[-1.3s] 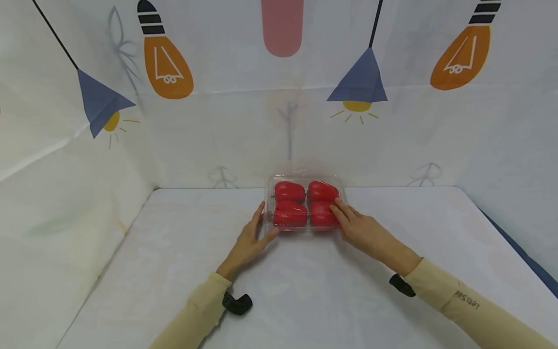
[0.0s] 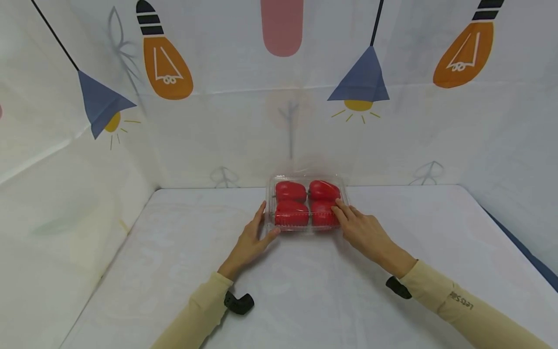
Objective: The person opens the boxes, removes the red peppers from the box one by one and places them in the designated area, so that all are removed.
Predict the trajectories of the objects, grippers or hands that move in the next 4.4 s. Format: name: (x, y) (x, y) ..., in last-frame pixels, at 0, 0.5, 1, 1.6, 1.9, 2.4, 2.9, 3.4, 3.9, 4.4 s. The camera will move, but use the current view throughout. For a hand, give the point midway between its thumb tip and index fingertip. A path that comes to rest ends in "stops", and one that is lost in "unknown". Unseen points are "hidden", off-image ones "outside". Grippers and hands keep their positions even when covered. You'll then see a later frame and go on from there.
clear plastic clamshell box: (308, 204) (308, 203) (308, 203) (308, 205) (310, 203) (310, 198) (310, 193) (308, 186) stops
right hand: (341, 219) (342, 219) (344, 219) (347, 216) (356, 201) (356, 178) (356, 171) (345, 182) (337, 193) (330, 203)

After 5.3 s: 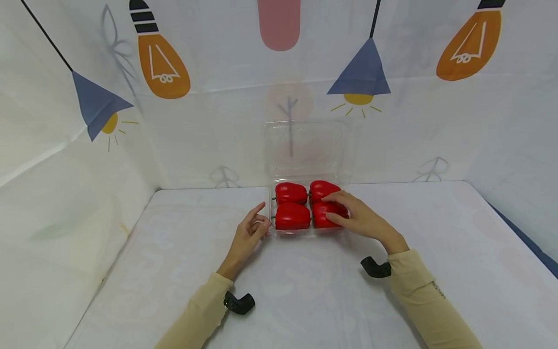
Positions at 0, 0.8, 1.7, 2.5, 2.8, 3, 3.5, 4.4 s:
red bell pepper: (330, 214) (330, 214) (329, 214) (328, 212) (331, 209) (333, 208) (336, 204) (344, 192)
right hand: (326, 211) (325, 215) (327, 217) (326, 214) (330, 210) (332, 207) (337, 203) (349, 191)

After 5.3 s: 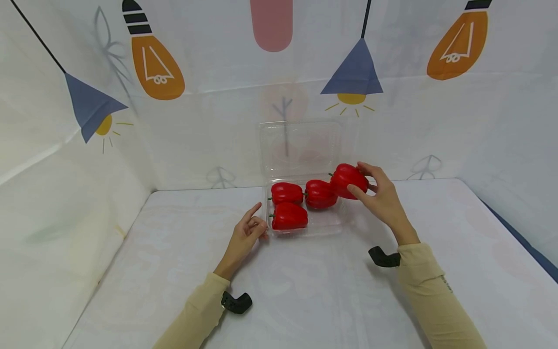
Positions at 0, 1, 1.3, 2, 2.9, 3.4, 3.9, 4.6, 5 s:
red bell pepper: (349, 181) (363, 181) (366, 184) (364, 188) (360, 189) stops
right hand: (357, 177) (371, 174) (375, 178) (370, 185) (364, 192) (366, 193) (366, 193) (384, 182) (382, 181)

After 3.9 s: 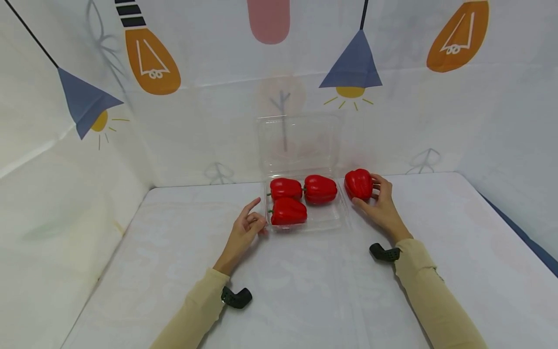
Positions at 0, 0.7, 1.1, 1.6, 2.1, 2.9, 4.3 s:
right hand: (365, 188) (383, 176) (382, 176) (367, 174) (346, 181) (328, 190) (322, 193)

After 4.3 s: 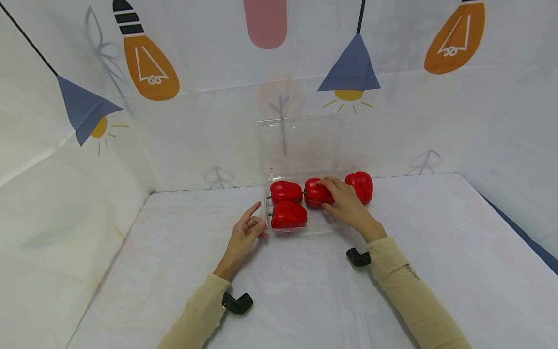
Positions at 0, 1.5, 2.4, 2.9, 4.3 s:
red bell pepper: (320, 193) (321, 191) (328, 185) (335, 180) (362, 170)
right hand: (322, 196) (324, 191) (335, 185) (344, 179) (376, 168)

